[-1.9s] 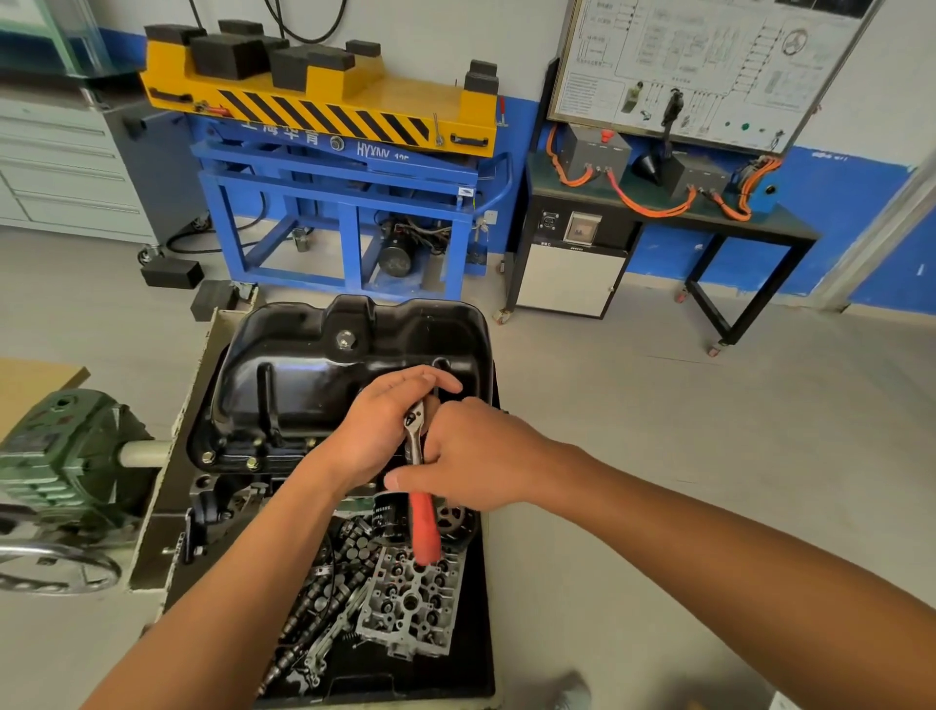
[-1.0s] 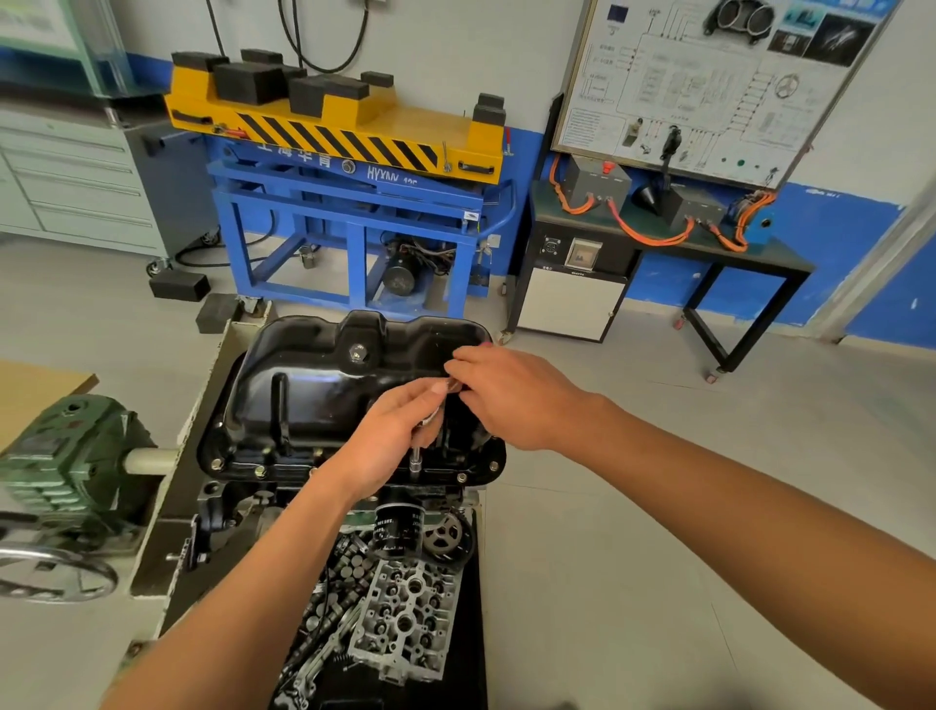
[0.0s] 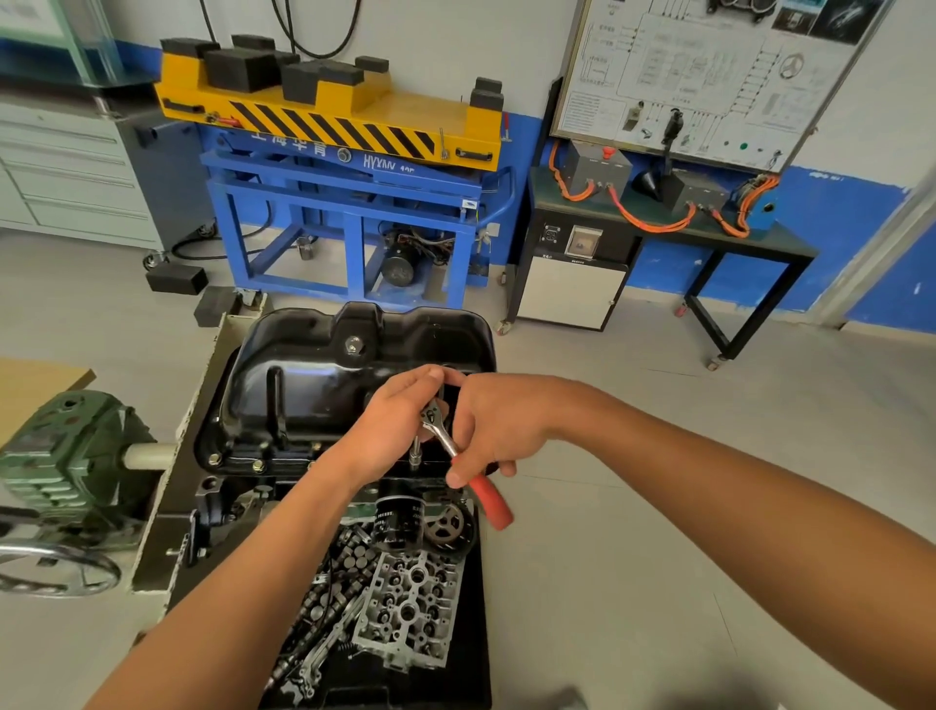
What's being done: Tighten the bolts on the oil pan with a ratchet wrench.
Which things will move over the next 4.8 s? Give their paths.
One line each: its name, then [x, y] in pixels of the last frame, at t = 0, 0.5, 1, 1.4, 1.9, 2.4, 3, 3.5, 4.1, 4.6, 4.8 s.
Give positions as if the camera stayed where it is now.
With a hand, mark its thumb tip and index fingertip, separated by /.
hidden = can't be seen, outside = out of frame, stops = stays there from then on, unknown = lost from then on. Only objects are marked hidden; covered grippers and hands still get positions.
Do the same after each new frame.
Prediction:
red-handled ratchet wrench: [464, 461] [443, 384] [453, 476] [432, 492] [461, 406] [460, 405] [403, 476] [465, 398] [467, 419] [386, 461] [400, 469]
left hand: [439, 366]/[471, 381] [441, 360]/[447, 409] [459, 376]/[479, 386] [458, 388]/[478, 407] [460, 380]/[487, 383] [445, 365]/[465, 374] [451, 384]/[467, 389] [443, 374]/[473, 379] [444, 378]/[465, 378] [438, 370]/[464, 391] [438, 369]/[465, 395]
right hand: [443, 473]/[473, 470] [471, 378]/[444, 375] [427, 453]/[474, 464] [406, 478]/[453, 497] [485, 385]/[478, 387] [460, 400]/[493, 411] [385, 452]/[427, 473] [484, 394]/[480, 401] [462, 407]/[505, 431] [375, 457]/[375, 497] [388, 467]/[392, 497]

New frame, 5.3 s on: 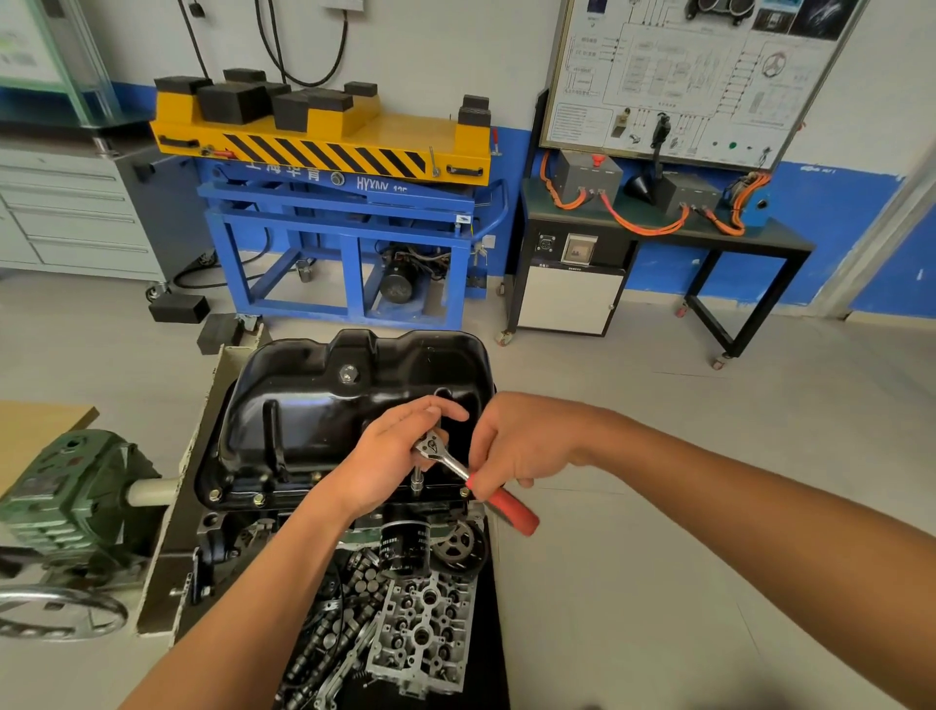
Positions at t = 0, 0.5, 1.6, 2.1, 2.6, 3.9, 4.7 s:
red-handled ratchet wrench: [474, 480] [458, 415] [462, 493] [453, 408] [417, 499] [441, 409] [378, 498]
left hand: [435, 407]/[468, 418] [436, 398]/[467, 394] [439, 404]/[469, 408] [444, 394]/[473, 399] [453, 399]/[475, 408] [448, 393]/[473, 414] [442, 394]/[449, 418]
right hand: [473, 491]/[477, 490] [475, 403]/[475, 414] [454, 524]/[490, 523] [478, 405]/[475, 408] [397, 502]/[458, 534] [453, 400]/[465, 408] [355, 479]/[393, 518]

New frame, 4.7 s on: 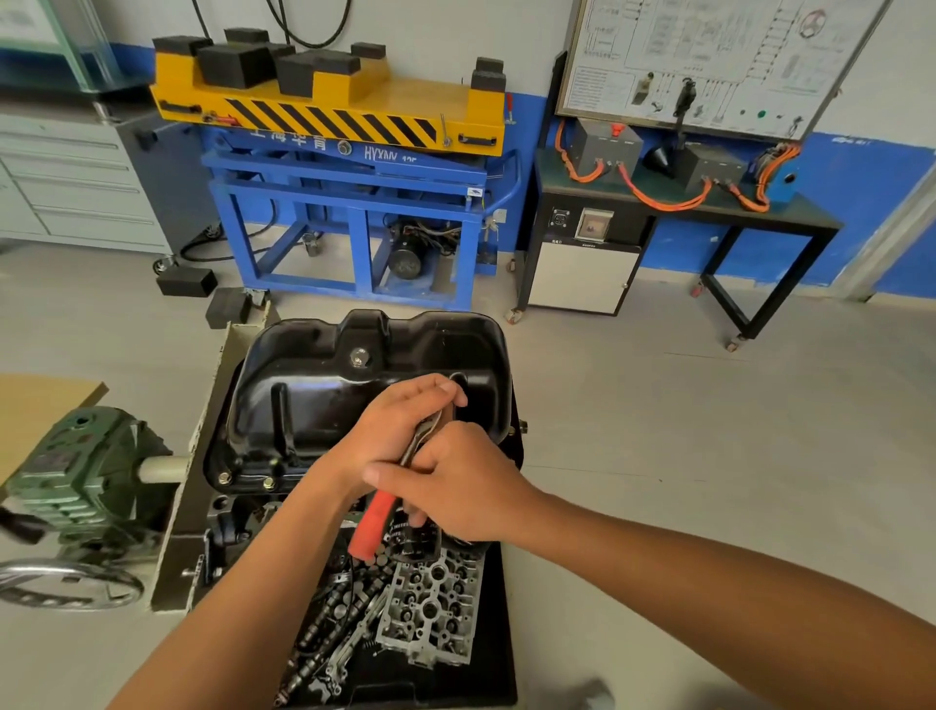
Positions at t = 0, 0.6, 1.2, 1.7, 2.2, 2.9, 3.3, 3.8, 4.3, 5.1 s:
red-handled ratchet wrench: [392, 489] [484, 471] [451, 397] [460, 421] [409, 499] [477, 413] [459, 391] [449, 489] [435, 502] [465, 400]
left hand: [458, 381]/[466, 406] [459, 381]/[482, 403] [453, 375]/[490, 395] [455, 369]/[476, 389] [465, 389]/[480, 393] [456, 385]/[489, 395] [457, 374]/[486, 399] [463, 385]/[484, 392] [471, 393]/[496, 406] [473, 387]/[495, 395]
right hand: [368, 471]/[407, 510] [462, 484]/[483, 480] [455, 380]/[445, 383] [459, 418]/[509, 438] [385, 463]/[438, 482] [497, 411]/[496, 408] [471, 395]/[473, 392] [414, 459]/[474, 482] [403, 487]/[450, 504] [482, 404]/[465, 389]

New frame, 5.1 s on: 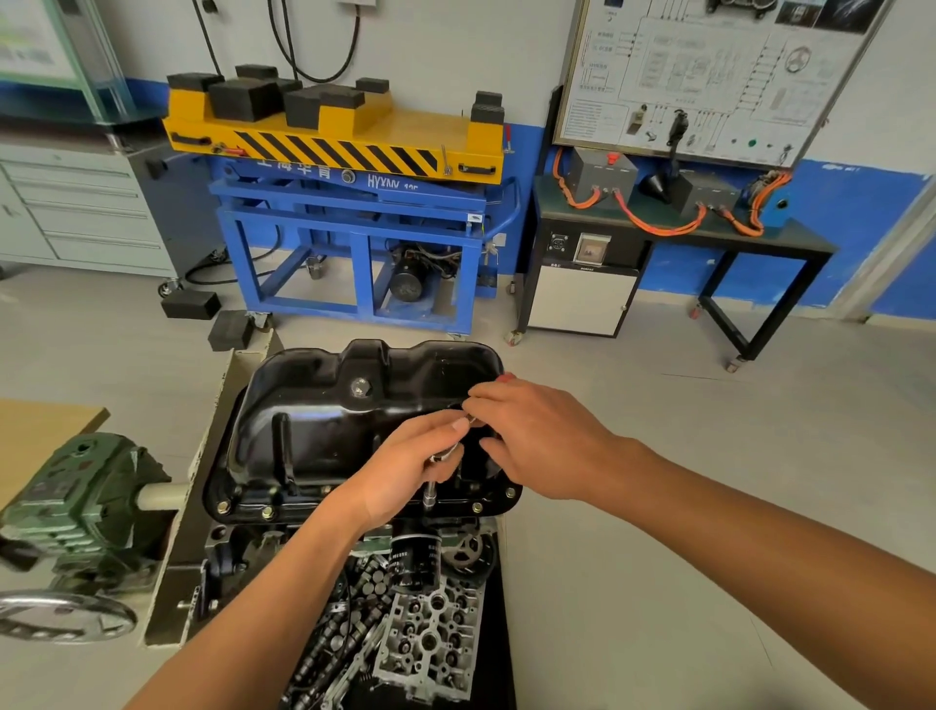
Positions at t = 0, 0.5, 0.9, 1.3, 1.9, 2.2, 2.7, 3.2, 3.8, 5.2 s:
red-handled ratchet wrench: [464, 430] [429, 534] [452, 538] [480, 451] [465, 447] [432, 517] [494, 503] [467, 428] [493, 446] [425, 464]
left hand: [471, 418]/[493, 424] [474, 426]/[495, 435] [468, 427]/[492, 440] [477, 431]/[500, 440] [461, 408]/[482, 418] [463, 409]/[483, 428] [470, 423]/[490, 442] [471, 417]/[493, 432] [454, 423]/[476, 435] [386, 415]/[406, 429]
right hand: [480, 434]/[464, 418] [410, 496]/[463, 533] [429, 523]/[481, 538] [498, 444]/[494, 445] [462, 443]/[504, 457] [408, 477]/[460, 512] [477, 494]/[504, 498] [465, 425]/[479, 418] [490, 434]/[508, 449] [447, 452]/[432, 444]

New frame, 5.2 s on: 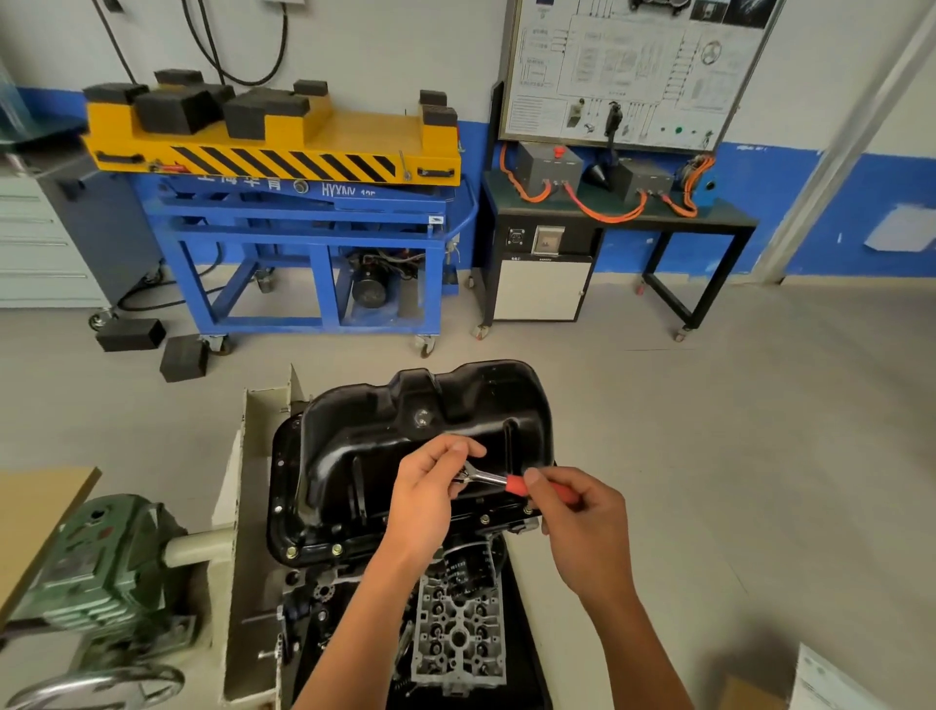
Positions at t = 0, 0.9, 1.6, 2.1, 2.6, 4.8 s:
red-handled ratchet wrench: [512, 483] [460, 550] [498, 456] [493, 454] [437, 550] [435, 553]
left hand: [459, 442]/[489, 454] [475, 445]/[500, 457] [475, 441]/[494, 429] [471, 447]/[484, 427] [476, 437]/[494, 461] [477, 454]/[500, 465]
right hand: [529, 469]/[520, 465] [439, 548]/[452, 584] [504, 453]/[498, 456] [500, 446]/[525, 456] [402, 524]/[457, 542] [410, 542]/[434, 526]

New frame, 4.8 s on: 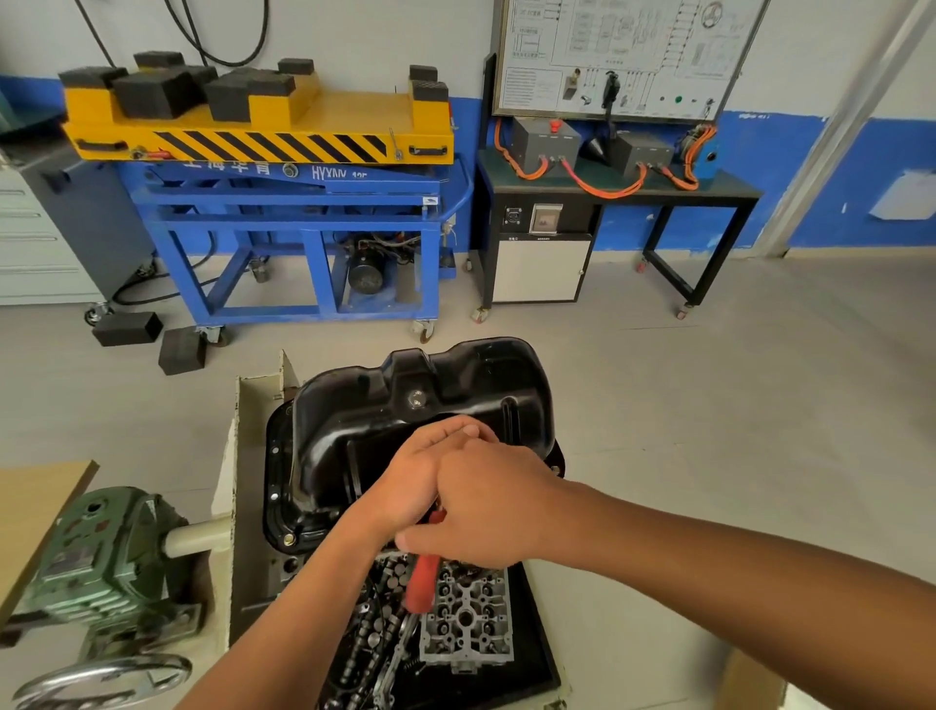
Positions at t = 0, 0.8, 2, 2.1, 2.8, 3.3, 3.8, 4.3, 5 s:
red-handled ratchet wrench: [433, 536] [471, 427] [498, 505] [499, 479] [493, 480] [435, 532] [497, 471] [476, 427] [409, 527]
left hand: [475, 434]/[499, 445] [476, 438]/[501, 420] [466, 427]/[488, 448] [464, 425]/[493, 437] [452, 419]/[477, 429] [459, 417]/[486, 427] [464, 429]/[492, 426] [475, 434]/[490, 439] [453, 407]/[470, 439]
right hand: [406, 526]/[431, 509] [486, 429]/[473, 421] [476, 511]/[513, 507] [492, 487]/[510, 478] [468, 469]/[519, 480] [404, 515]/[462, 541] [500, 480]/[513, 481] [484, 428]/[477, 431] [386, 494]/[439, 525]

